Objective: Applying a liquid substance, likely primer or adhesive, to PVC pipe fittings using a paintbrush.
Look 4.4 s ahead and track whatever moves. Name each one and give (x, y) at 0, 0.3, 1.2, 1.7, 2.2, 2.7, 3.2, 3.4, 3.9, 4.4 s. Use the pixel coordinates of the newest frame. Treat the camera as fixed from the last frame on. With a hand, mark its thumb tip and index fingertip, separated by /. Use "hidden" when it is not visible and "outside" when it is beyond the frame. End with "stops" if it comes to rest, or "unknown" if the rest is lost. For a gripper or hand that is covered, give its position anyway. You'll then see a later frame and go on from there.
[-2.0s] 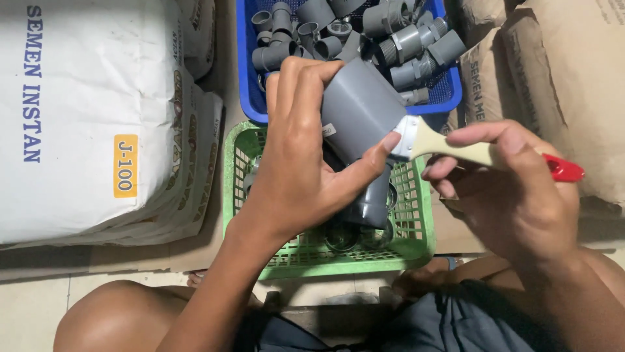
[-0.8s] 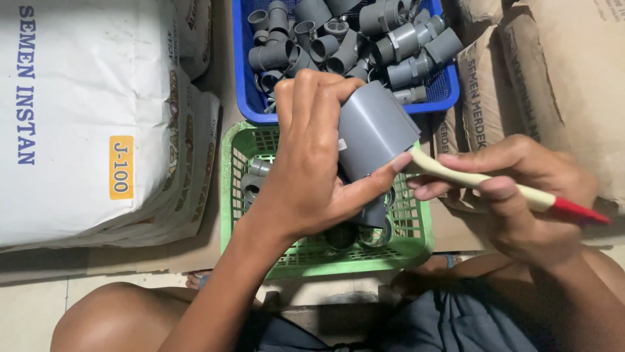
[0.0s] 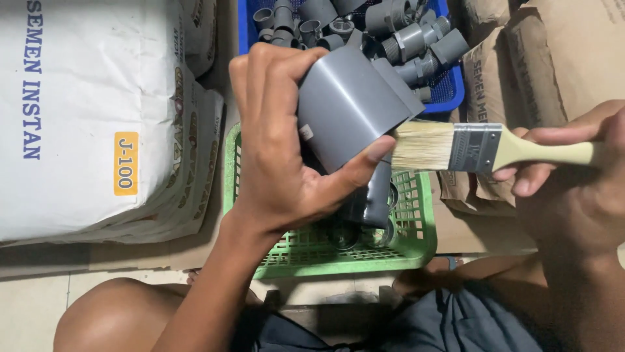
cream paintbrush with red tip: (527, 151) (488, 142) (450, 164) (505, 159) (443, 180) (448, 179) (473, 150) (436, 178) (454, 178) (421, 181)
tied bundle of gray PVC pipe sockets: (353, 115) (346, 111) (322, 101) (324, 96) (346, 112) (339, 107) (332, 102) (332, 102) (327, 96) (342, 105)
left hand: (387, 144)/(325, 65) (370, 146)/(310, 58) (362, 121)/(286, 49) (362, 101)/(296, 41) (388, 124)/(332, 66) (381, 119)/(319, 54) (372, 113)/(310, 47) (374, 112)/(310, 49) (365, 104)/(304, 40) (383, 123)/(314, 49)
right hand: (621, 121)/(542, 145) (553, 115)/(493, 130) (456, 183)/(437, 166) (592, 187)/(524, 172) (452, 201)/(417, 184) (471, 203)/(431, 181) (518, 174)/(475, 151) (454, 200)/(417, 175) (488, 207)/(445, 180) (426, 225)/(413, 189)

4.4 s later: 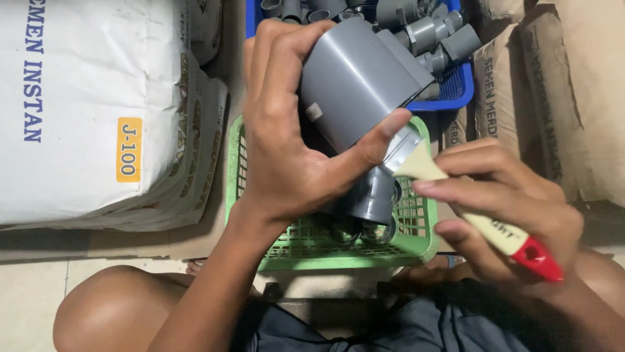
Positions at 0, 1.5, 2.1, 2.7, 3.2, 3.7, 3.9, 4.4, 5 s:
cream paintbrush with red tip: (435, 178) (446, 197) (503, 174) (527, 124) (516, 110) (498, 126) (534, 123) (506, 116) (501, 138)
tied bundle of gray PVC pipe sockets: (359, 96) (384, 123) (386, 123) (371, 110) (389, 128) (392, 133) (380, 129) stops
left hand: (402, 116)/(333, 35) (433, 155)/(377, 71) (431, 152)/(378, 71) (408, 134)/(359, 52) (397, 134)/(369, 48) (379, 126)/(360, 47) (362, 115)/(344, 41) (374, 101)/(364, 27) (389, 131)/(378, 43)
right hand: (438, 224)/(425, 187) (465, 221)/(424, 182) (611, 192)/(498, 164) (613, 94)/(527, 114) (545, 113)/(510, 107) (543, 112)/(486, 117) (608, 96)/(534, 117) (556, 110)/(498, 109) (561, 116)/(504, 139)

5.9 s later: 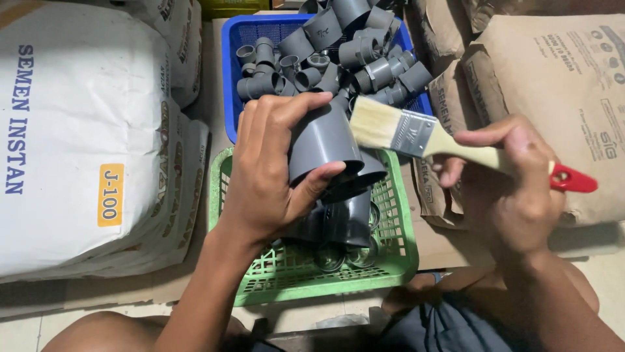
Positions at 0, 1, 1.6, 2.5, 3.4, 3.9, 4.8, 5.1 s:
cream paintbrush with red tip: (459, 149) (376, 194) (407, 195) (377, 216) (426, 187) (416, 182) (326, 129) (242, 108)
tied bundle of gray PVC pipe sockets: (332, 156) (317, 136) (312, 132) (306, 129) (364, 197) (376, 206) (368, 195) (399, 167)
left hand: (342, 166)/(320, 98) (323, 143)/(294, 83) (308, 141)/(285, 80) (333, 129)/(292, 81) (404, 206)/(414, 168) (412, 204)/(415, 186) (336, 134)/(357, 132) (277, 106)/(269, 106)
right hand: (511, 138)/(467, 150) (370, 216)/(353, 186) (422, 221)/(392, 210) (386, 243)/(357, 222) (420, 203)/(413, 197) (411, 193)/(391, 158) (380, 193)/(380, 153) (452, 146)/(435, 125)

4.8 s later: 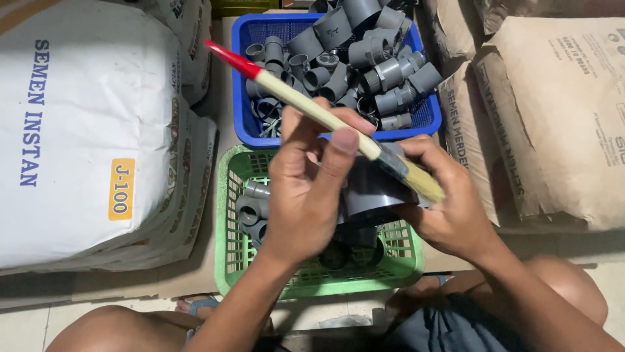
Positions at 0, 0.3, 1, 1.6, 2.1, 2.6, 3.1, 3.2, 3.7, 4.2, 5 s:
cream paintbrush with red tip: (337, 128) (254, 106) (300, 130) (315, 139) (298, 137) (300, 146) (326, 187) (336, 193) (368, 214) (393, 235) (318, 178)
tied bundle of gray PVC pipe sockets: (376, 196) (407, 168) (469, 145) (497, 133) (505, 117) (484, 118) (464, 120) (456, 124) (442, 122) (409, 140) (427, 130)
left hand: (347, 133)/(368, 132) (289, 104)/(281, 105) (298, 117)/(300, 130) (310, 125)/(310, 142) (298, 124)/(299, 136) (309, 137)/(306, 148) (337, 191)/(336, 184) (350, 195)/(341, 194) (382, 218)/(374, 212) (401, 239)/(388, 239) (332, 176)/(322, 174)
right hand: (388, 194)/(388, 153) (462, 147)/(445, 126) (560, 113)/(509, 101) (624, 100)/(542, 56) outside/(556, 61) (584, 93)/(524, 45) (560, 90)/(482, 52) (553, 99)/(498, 56) (499, 110)/(486, 84) (471, 123)/(463, 95) (486, 125)/(473, 111)

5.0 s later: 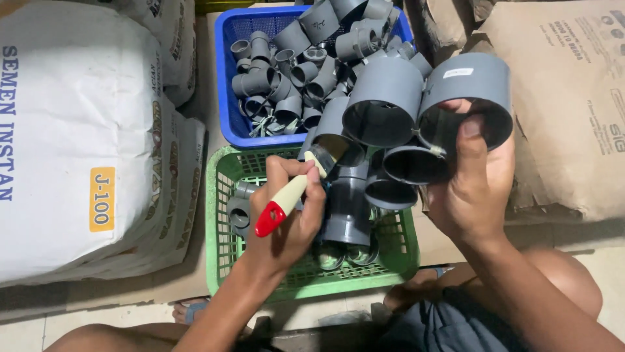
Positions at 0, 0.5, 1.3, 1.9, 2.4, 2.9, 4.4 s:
cream paintbrush with red tip: (303, 181) (310, 171) (291, 187) (301, 177) (299, 180) (295, 169) (303, 182)
tied bundle of gray PVC pipe sockets: (412, 127) (402, 128) (386, 136) (365, 153) (390, 131) (382, 138) (375, 139)
left hand: (317, 178)/(307, 176) (325, 175)/(315, 171) (303, 186)/(296, 181) (316, 172)/(308, 167) (318, 177)/(310, 167) (309, 169)/(304, 160) (322, 181)/(317, 167)
right hand: (472, 121)/(459, 106) (440, 140)/(463, 105) (396, 148)/(433, 121) (380, 178)/(416, 141) (404, 156)/(445, 117) (395, 152)/(433, 125) (424, 138)/(419, 143)

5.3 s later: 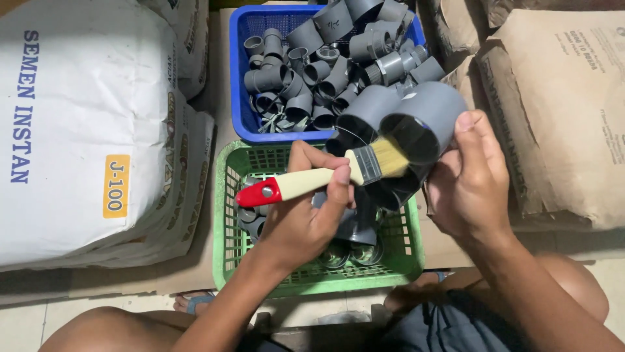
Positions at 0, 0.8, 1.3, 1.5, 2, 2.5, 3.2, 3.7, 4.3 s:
cream paintbrush with red tip: (327, 176) (354, 185) (354, 181) (346, 178) (356, 184) (358, 184) (360, 188) (320, 164) (318, 160)
tied bundle of gray PVC pipe sockets: (398, 137) (413, 128) (407, 131) (422, 120) (437, 113) (448, 107) (430, 117) (468, 97) (440, 121)
left hand: (346, 175)/(341, 169) (366, 188)/(359, 180) (366, 185)/(359, 178) (361, 182)/(353, 177) (366, 186)/(364, 182) (367, 191)/(360, 185) (369, 195)/(361, 188) (333, 161)/(328, 164) (331, 158)/(329, 155)
right hand: (466, 116)/(456, 127) (498, 110)/(466, 87) (486, 122)/(481, 132) (518, 103)/(480, 74) (558, 100)/(479, 69) (576, 87)/(501, 57) (542, 110)/(486, 76) (603, 85)/(538, 38) (566, 96)/(488, 65)

